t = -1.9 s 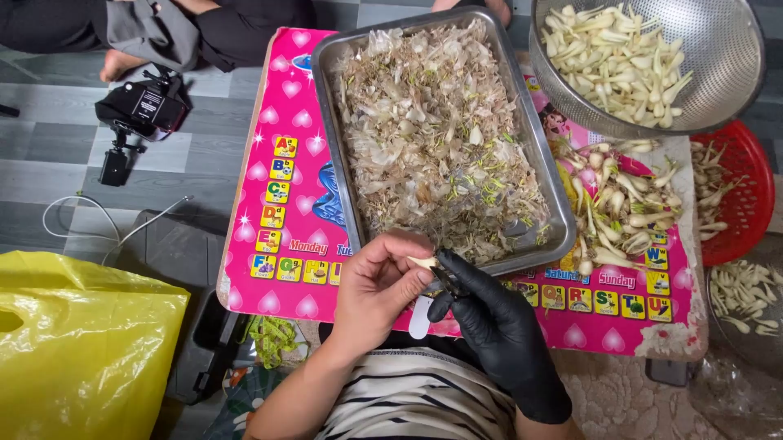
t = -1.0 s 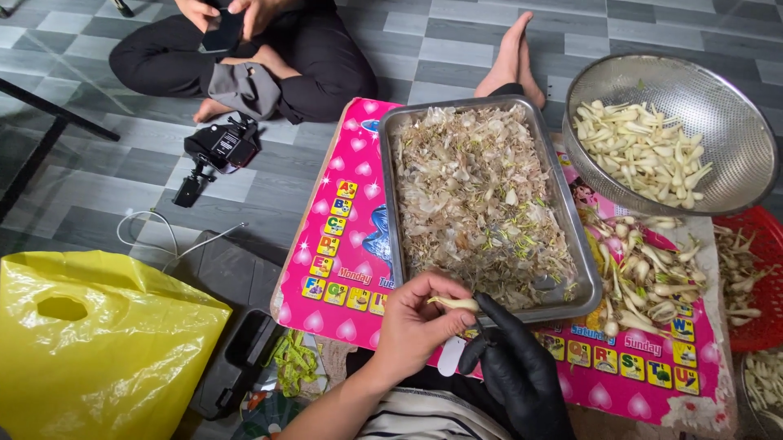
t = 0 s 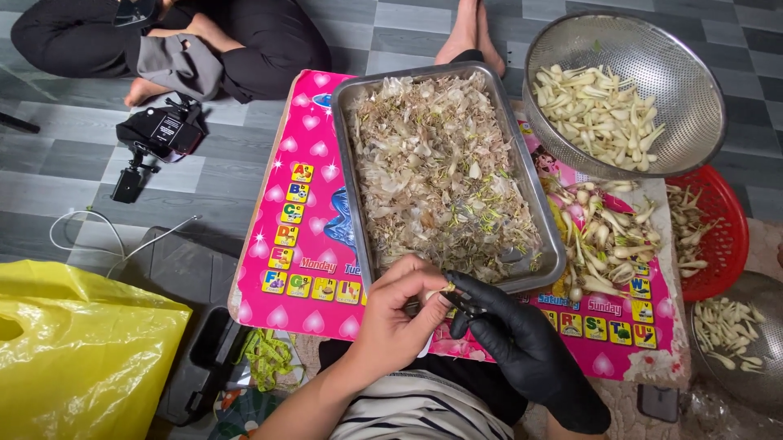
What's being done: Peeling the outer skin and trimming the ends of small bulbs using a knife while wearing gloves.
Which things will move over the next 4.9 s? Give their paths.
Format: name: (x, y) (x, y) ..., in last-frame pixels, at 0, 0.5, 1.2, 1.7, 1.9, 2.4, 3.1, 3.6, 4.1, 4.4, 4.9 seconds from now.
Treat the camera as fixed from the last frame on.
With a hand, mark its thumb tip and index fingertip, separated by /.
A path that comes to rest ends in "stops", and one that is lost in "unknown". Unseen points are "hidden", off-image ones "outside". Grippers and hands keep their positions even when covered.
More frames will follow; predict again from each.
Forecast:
small knife with yellow handle: (470, 307) (473, 310) (462, 302) (462, 303) (466, 295) (507, 259) (501, 300) (489, 308) (510, 319) (513, 322) (496, 324)
small white bulb: (443, 290) (437, 297) (432, 296) (447, 297) (451, 292) (448, 289) (449, 289) (454, 298) stops
left hand: (448, 295)/(452, 288) (449, 297)/(455, 291) (445, 302)/(455, 288) (449, 299)/(455, 288) (453, 295)/(453, 303) (453, 300)/(452, 286) (450, 295)/(455, 283) (452, 302)/(456, 286) (454, 309)/(442, 299) (462, 312)/(452, 304) (452, 299)/(453, 296)
right hand: (472, 325)/(460, 280) (473, 326)/(458, 283) (467, 318)/(457, 295) (465, 313)/(466, 307) (469, 309)/(466, 295) (505, 273)/(506, 263) (477, 303)/(478, 287) (472, 308)/(474, 315) (460, 312)/(465, 299) (465, 306)/(468, 294) (465, 304)/(464, 297)

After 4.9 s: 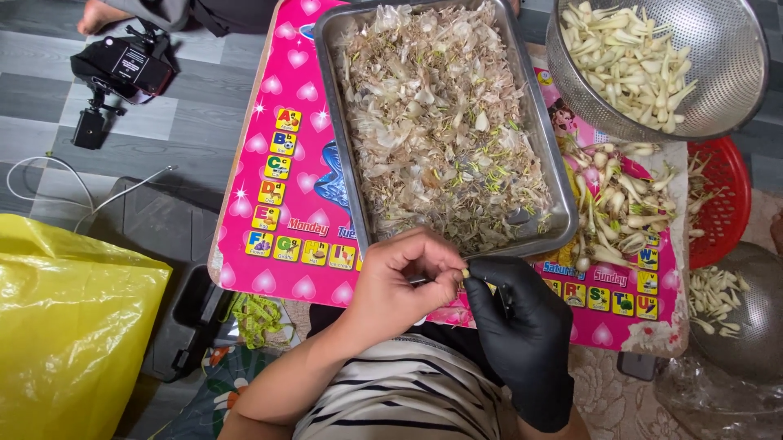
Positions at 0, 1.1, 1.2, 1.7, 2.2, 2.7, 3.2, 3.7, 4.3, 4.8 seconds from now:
small knife with yellow handle: (505, 301) (509, 303) (509, 303) (510, 307) (512, 306) (514, 306) (501, 307) (509, 308) (509, 307) (521, 312)
left hand: (457, 272)/(459, 269) (446, 277)/(447, 276) (448, 273)/(448, 274) (466, 278)/(460, 280) (455, 271)/(446, 280) (453, 267)/(437, 281) (451, 277)/(435, 282) (473, 287)/(468, 267) (462, 273)/(460, 278) (457, 272)/(452, 278)
right hand: (471, 278)/(471, 270) (470, 286)/(463, 267) (471, 285)/(464, 263) (471, 287)/(475, 268) (480, 285)/(468, 263) (486, 279)/(471, 282) (467, 285)/(465, 273) (472, 283)/(478, 266) (483, 278)/(468, 268) (488, 279)/(489, 268)

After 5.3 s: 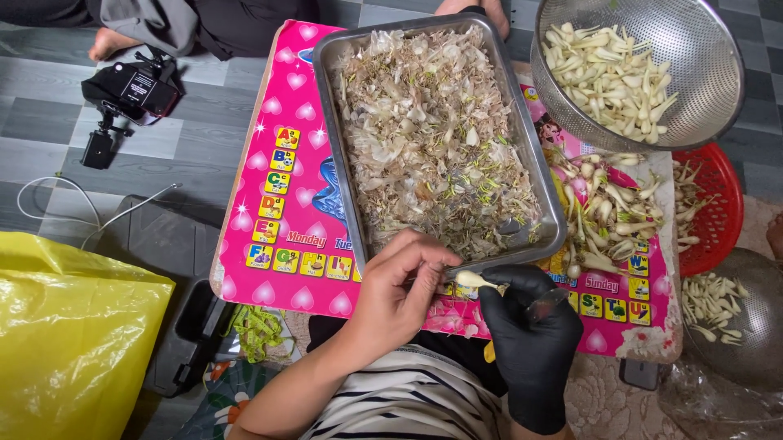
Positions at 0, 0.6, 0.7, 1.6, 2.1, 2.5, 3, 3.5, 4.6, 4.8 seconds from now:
small knife with yellow handle: (529, 318) (512, 326) (512, 325) (536, 324) (521, 327) (538, 318) (533, 314) (483, 352) (454, 278) (453, 279)
small white bulb: (475, 281) (452, 280) (451, 281) (469, 283) (460, 284) (482, 279) (485, 273) (440, 247) (436, 253) (436, 252)
left hand: (440, 259)/(456, 262) (441, 286)/(454, 276) (437, 281)/(451, 280) (456, 287)/(457, 266) (444, 286)/(444, 284) (441, 270)/(441, 255) (446, 243)/(428, 240) (437, 257)/(431, 244) (431, 269)/(441, 244) (432, 263)/(441, 246)
right hand: (488, 287)/(490, 277) (462, 296)/(462, 290) (460, 300)/(459, 292) (490, 288)/(486, 293) (472, 297)/(462, 300) (494, 287)/(502, 274) (497, 289)/(504, 278) (472, 317)/(447, 331) (455, 295)/(459, 252) (457, 294)/(457, 253)

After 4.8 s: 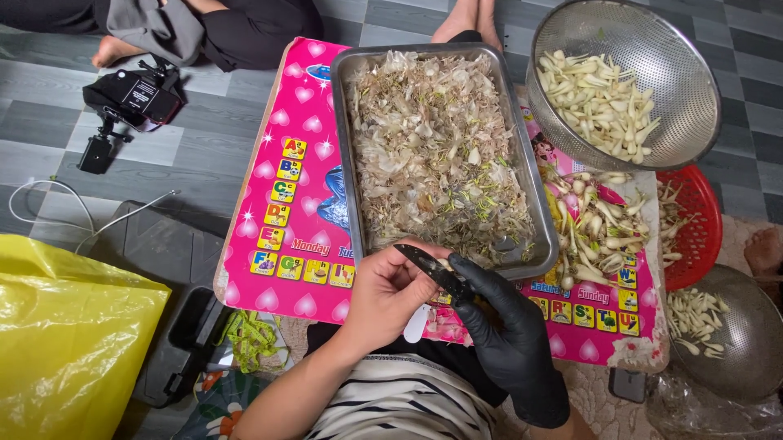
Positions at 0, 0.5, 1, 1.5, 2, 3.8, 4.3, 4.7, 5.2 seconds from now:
small knife with yellow handle: (458, 290) (455, 287) (451, 278) (452, 273) (469, 263) hidden hidden hidden (715, 439)
left hand: (439, 274)/(447, 258) (439, 275)/(444, 260) (438, 273)/(427, 282) (441, 270)/(432, 279) (462, 277)/(456, 282) unknown
right hand: (461, 305)/(461, 265) (459, 301)/(458, 267) (458, 292)/(457, 266) (462, 289)/(460, 266) (478, 278)/(475, 263) unknown

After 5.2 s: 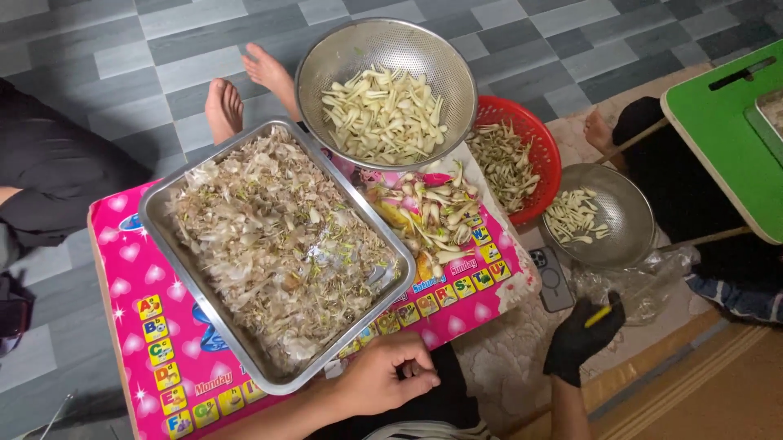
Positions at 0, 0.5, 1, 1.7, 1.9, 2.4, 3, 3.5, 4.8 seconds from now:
small knife with yellow handle: (598, 315) (485, 254) (315, 216) (308, 256) (318, 264) (304, 253) (301, 259) (310, 246) (302, 259)
white bulb with green stem: hidden hidden (286, 238) (247, 244) (265, 255) (279, 253) stops
left hand: (440, 378)/(429, 378) (414, 360)/(418, 361) (292, 246)/(284, 228) (251, 254)/(228, 256) (275, 263)/(248, 265) (282, 263)/(275, 254) (290, 257)/(281, 257) (279, 251)/(276, 248) (282, 254)/(276, 242)
right hand: (589, 298)/(611, 293) (470, 252)/(466, 252) (304, 231)/(307, 246) (307, 253)/(282, 232) (305, 258)/(281, 232) (305, 254)/(280, 231) (309, 264)/(285, 248) (317, 249)/(294, 229) (307, 259)/(282, 235)

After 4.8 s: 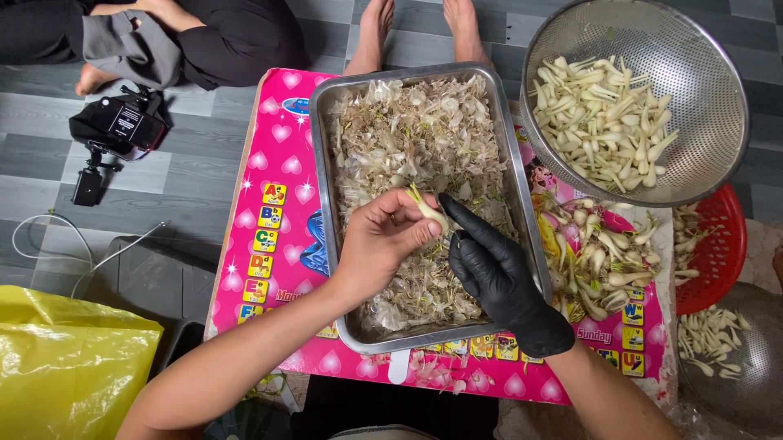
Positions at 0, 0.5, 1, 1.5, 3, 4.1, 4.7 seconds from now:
small knife with yellow handle: (455, 240) (453, 255) (457, 248) (456, 245) (464, 239) (455, 243) (498, 221)
right hand: (461, 242)/(447, 202) (460, 256)/(444, 200) (464, 251)/(444, 208) (466, 249)/(446, 208) (473, 246)/(451, 204) (457, 251)/(441, 205) (502, 224)/(504, 181)

